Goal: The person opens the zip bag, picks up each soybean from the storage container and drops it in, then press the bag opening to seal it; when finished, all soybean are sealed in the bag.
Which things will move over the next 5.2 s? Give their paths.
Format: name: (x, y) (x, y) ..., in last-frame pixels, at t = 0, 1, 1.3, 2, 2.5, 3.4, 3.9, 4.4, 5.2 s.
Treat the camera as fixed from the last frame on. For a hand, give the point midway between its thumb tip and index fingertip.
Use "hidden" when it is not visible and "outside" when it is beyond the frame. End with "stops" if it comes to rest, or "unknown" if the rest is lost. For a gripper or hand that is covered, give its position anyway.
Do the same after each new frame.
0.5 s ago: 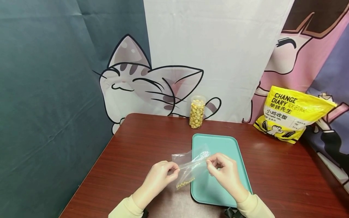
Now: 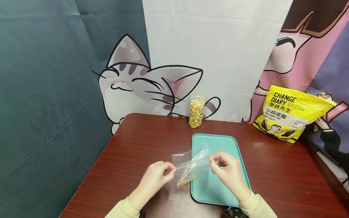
clear zip bag with soybeans: (190, 167) (191, 166) (191, 165) (188, 156) (182, 163) (171, 169) (170, 171) (166, 174) (169, 170)
left hand: (172, 172) (167, 170) (165, 168) (158, 154) (151, 146) (140, 146) (137, 149) (138, 145) (147, 136)
right hand: (211, 161) (216, 160) (217, 158) (217, 154) (218, 150) (204, 153) (202, 155) (195, 150) (190, 140)

